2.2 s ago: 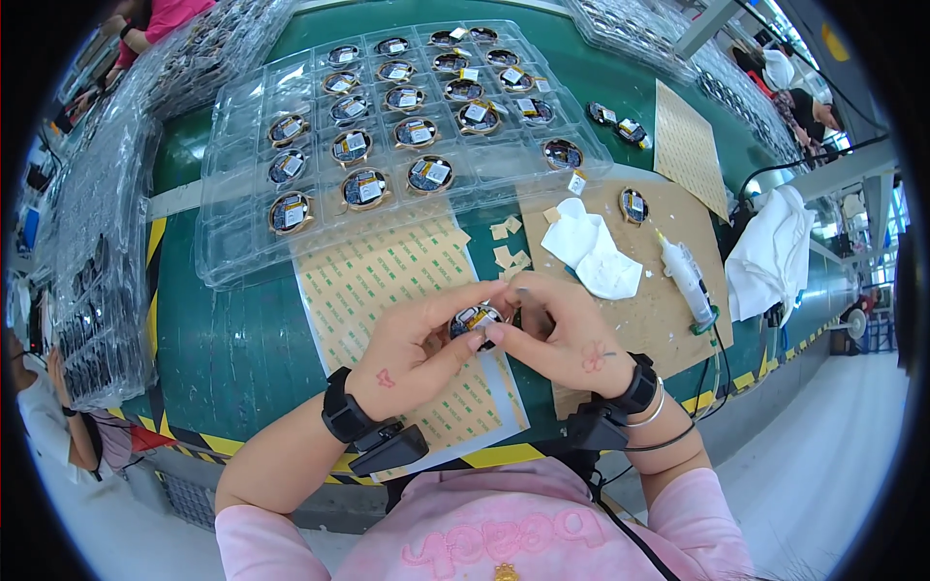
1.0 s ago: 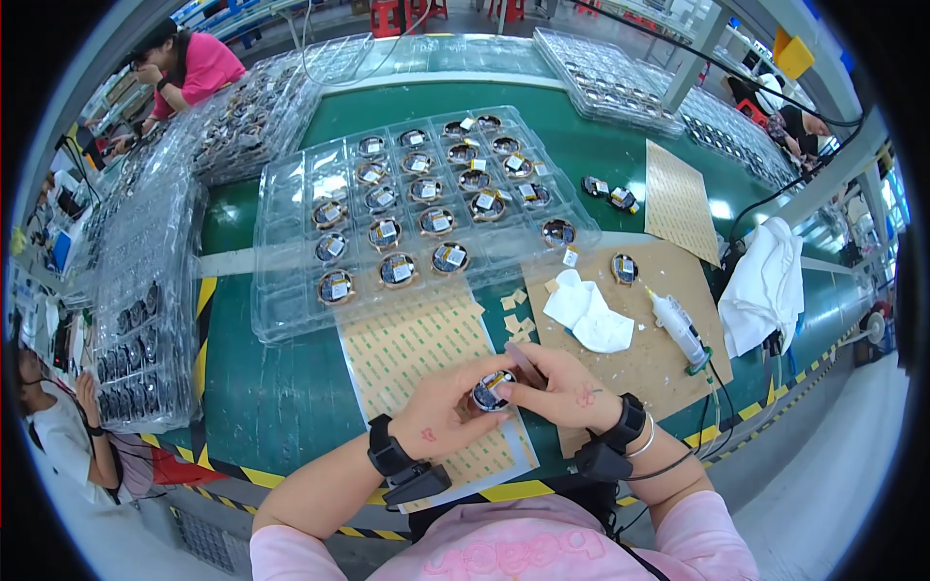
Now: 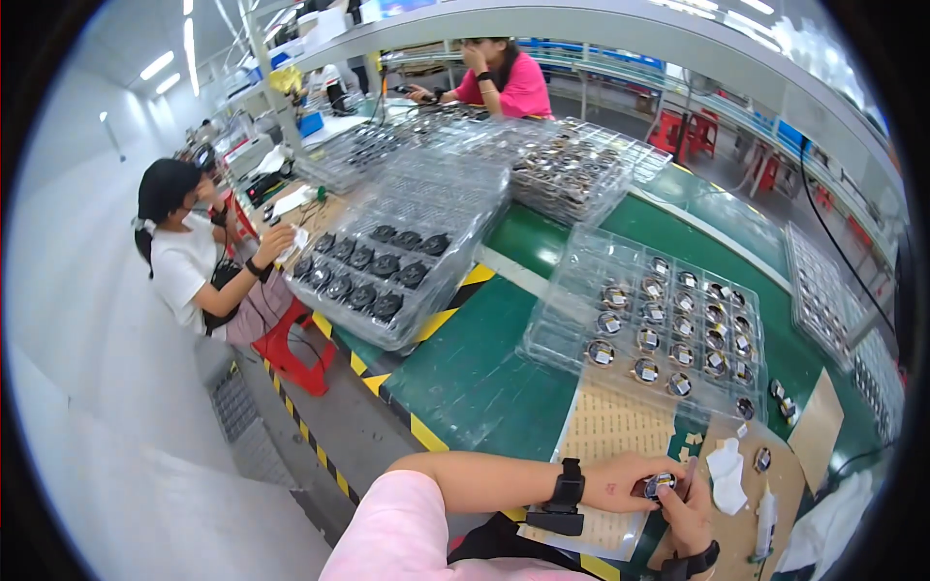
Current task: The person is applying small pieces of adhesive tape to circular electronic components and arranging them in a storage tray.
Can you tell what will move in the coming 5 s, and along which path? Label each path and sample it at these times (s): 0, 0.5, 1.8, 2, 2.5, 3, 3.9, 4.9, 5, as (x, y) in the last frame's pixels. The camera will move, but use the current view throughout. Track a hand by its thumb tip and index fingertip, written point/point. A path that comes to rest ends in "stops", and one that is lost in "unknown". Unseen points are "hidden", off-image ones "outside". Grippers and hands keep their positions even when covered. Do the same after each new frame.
round watch module with battery: (658, 485) (659, 486) (653, 491) (651, 491) (652, 493) (650, 491) (733, 398) (712, 394) (712, 394)
metal tweezers: (687, 478) (687, 476) (680, 481) (679, 483) (678, 484) (676, 485) (762, 393) (741, 361) (740, 361)
left hand: (651, 503)/(686, 470) (651, 506)/(682, 474) (645, 510)/(671, 482) (643, 511)/(669, 483) (643, 509)/(666, 485) (643, 512)/(666, 487) (651, 499)/(680, 454) (653, 491)/(674, 473) (653, 491)/(673, 473)
right hand: (658, 489)/(663, 471) (661, 489)/(666, 470) (653, 496)/(657, 470) (652, 497)/(655, 472) (650, 495)/(655, 473) (647, 499)/(653, 485) (731, 407)/(739, 391) (725, 365)/(732, 372) (726, 364)/(732, 372)

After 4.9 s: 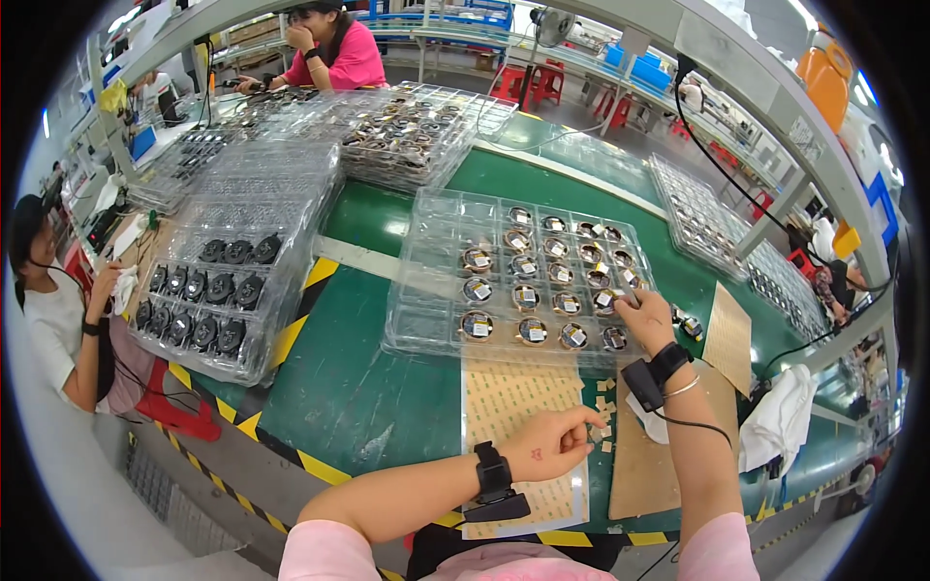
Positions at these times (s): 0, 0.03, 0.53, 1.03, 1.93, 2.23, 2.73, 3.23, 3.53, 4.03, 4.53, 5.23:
round watch module with battery: (604, 301) (606, 299) (637, 375) (596, 447) (574, 429) (574, 403) (580, 391) (567, 400) (559, 392) (569, 396) (576, 412) (572, 420)
round gold-rimmed watch module: hidden hidden (617, 380) (598, 399) (551, 441) (566, 442) (580, 428) (567, 435) (601, 416) (619, 310) stops
metal tweezers: (634, 296) (632, 296) hidden hidden (657, 428) (637, 432) (642, 426) (648, 420) (651, 416) (647, 303) (690, 384) (648, 432)
left hand: (584, 448)/(599, 425) (584, 448)/(599, 425) (598, 430)/(593, 372) (590, 467)/(608, 417) (576, 452)/(586, 409) (571, 428)/(575, 388) (571, 411)/(571, 370) (556, 398)/(568, 376) (547, 386)/(560, 372) (573, 416)/(574, 373) (580, 434)/(585, 386) (576, 447)/(578, 402)
right hand: (617, 303)/(626, 309) (618, 303)/(626, 308) (657, 357)/(655, 355) (607, 429)/(613, 408) (676, 397)/(638, 435) (603, 429)/(601, 430) (582, 445)/(594, 420) (581, 448)/(586, 433) (609, 431)/(615, 419) (625, 321)/(629, 313) (675, 366)/(650, 385) (641, 432)/(638, 429)

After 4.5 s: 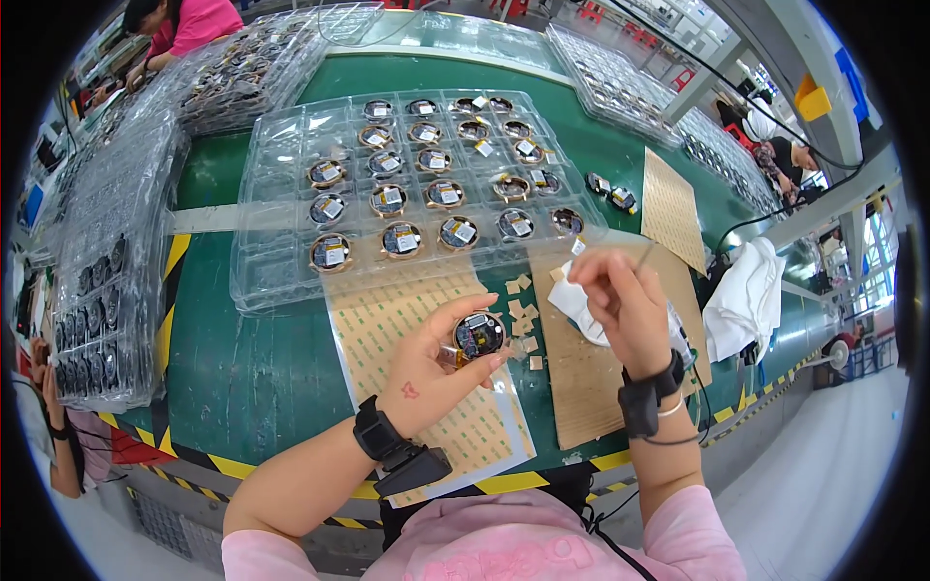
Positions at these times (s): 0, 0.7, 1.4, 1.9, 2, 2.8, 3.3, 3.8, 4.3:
round watch module with battery: (478, 336) (477, 346) (473, 355) (477, 362) (477, 363) (476, 361) (476, 362) (473, 362) (477, 370)
metal tweezers: (634, 273) (586, 345) (558, 378) (567, 365) (567, 364) (561, 380) (561, 368) (561, 381) (565, 358)
left hand: (495, 358)/(489, 295) (496, 376)/(485, 317) (490, 377)/(481, 324) (494, 385)/(489, 329) (495, 385)/(490, 331) (491, 383)/(488, 330) (493, 389)/(492, 334) (491, 384)/(484, 330) (490, 393)/(493, 339)
right hand: (608, 251)/(578, 279) (575, 348)/(572, 341) (531, 382)/(526, 357) (536, 373)/(526, 356) (538, 369)/(528, 354) (534, 381)/(528, 362) (534, 381)/(524, 365) (533, 382)/(526, 361) (535, 372)/(525, 360)

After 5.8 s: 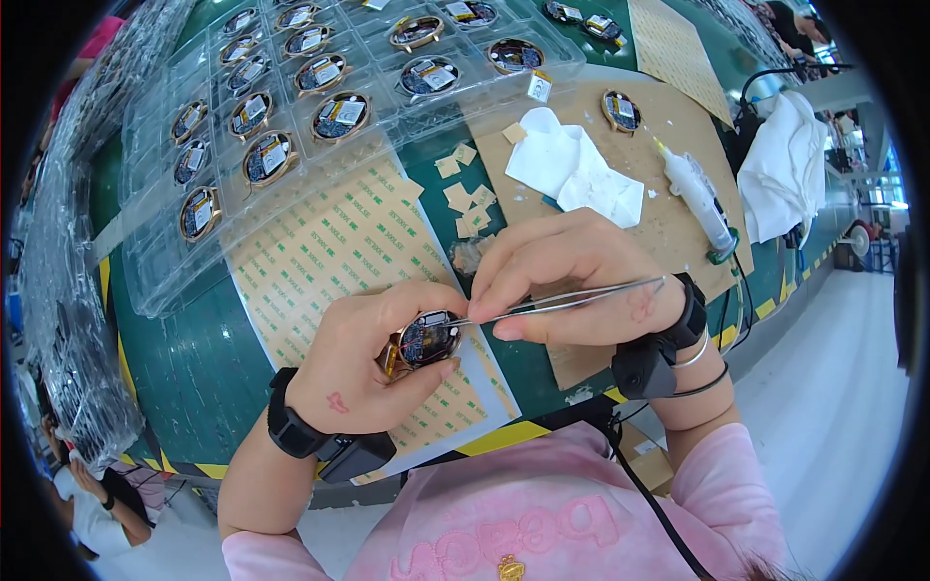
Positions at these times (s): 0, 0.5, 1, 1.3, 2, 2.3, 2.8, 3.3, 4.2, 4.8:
metal tweezers: (555, 302) (549, 281) (553, 284) (552, 292) (555, 304) (551, 302) (549, 287) (545, 290) (545, 284) (578, 286)
right hand: (505, 332)/(487, 318) (499, 329)/(485, 315) (507, 336)/(494, 321) (506, 333)/(494, 316) (503, 336)/(491, 319) (498, 329)/(487, 315) (503, 327)/(487, 311) (506, 336)/(491, 320) (502, 328)/(489, 315) (523, 315)/(506, 307)

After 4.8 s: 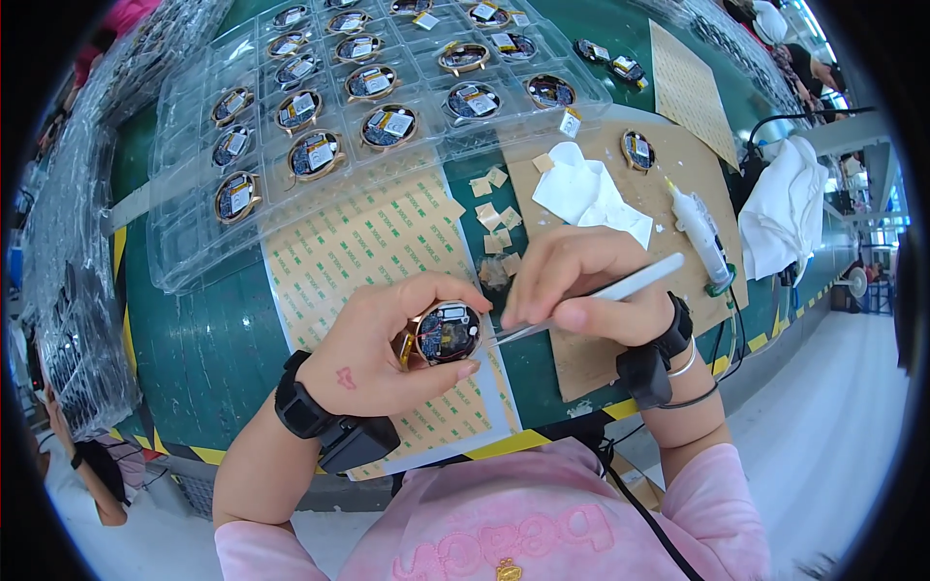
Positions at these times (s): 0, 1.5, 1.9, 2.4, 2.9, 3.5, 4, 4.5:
round watch module with battery: (448, 331) (462, 320) (441, 331) (440, 322) (441, 323) (450, 344) (454, 356) (454, 361)
metal tweezers: (593, 301) (530, 362) (519, 371) (510, 366) (506, 369) (538, 371) (545, 372) (550, 365)
left hand: (467, 372)/(479, 307) (482, 343)/(481, 291) (471, 360)/(468, 303) (469, 347)/(461, 289) (471, 344)/(460, 288) (476, 375)/(475, 318) (477, 391)/(481, 330) (471, 402)/(482, 337)
right hand: (544, 323)/(529, 315) (492, 321)/(486, 318) (478, 330)/(474, 326) (472, 331)/(474, 318) (469, 325)/(469, 312) (477, 345)/(480, 347) (506, 365)/(510, 365) (495, 364)/(498, 371)

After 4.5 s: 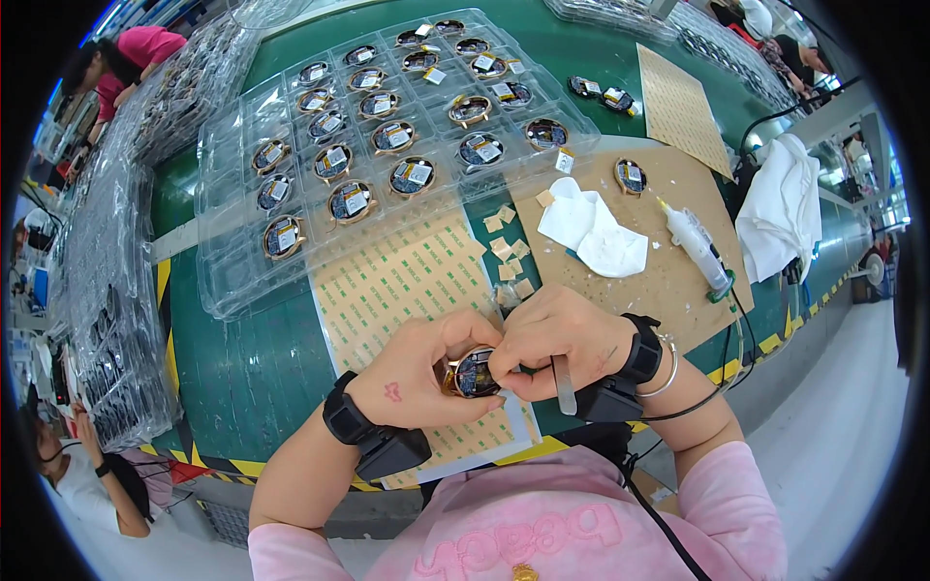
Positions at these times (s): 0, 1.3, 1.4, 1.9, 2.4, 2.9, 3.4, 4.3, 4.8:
round watch module with battery: (477, 373) (476, 379) (476, 379) (468, 365) (470, 369) (473, 364) (454, 326) (447, 298) (457, 292)
metal tweezers: (561, 373) (570, 366) (570, 366) (565, 364) (561, 371) (577, 259) (539, 278) (569, 413) (481, 446)
left hand: (493, 409)/(500, 352) (491, 418)/(502, 367) (492, 418)/(501, 367) (486, 398)/(493, 351) (491, 407)/(492, 352) (488, 391)/(500, 344) (480, 360)/(478, 306) (478, 325)/(463, 276) (486, 321)/(471, 273)
right hand: (513, 375)/(514, 380) (516, 390)/(515, 392) (516, 390)/(515, 392) (508, 390)/(501, 373) (505, 383)/(501, 376) (531, 280)/(529, 275) (531, 282)/(530, 268) (543, 429)/(546, 417) (459, 463)/(451, 455)

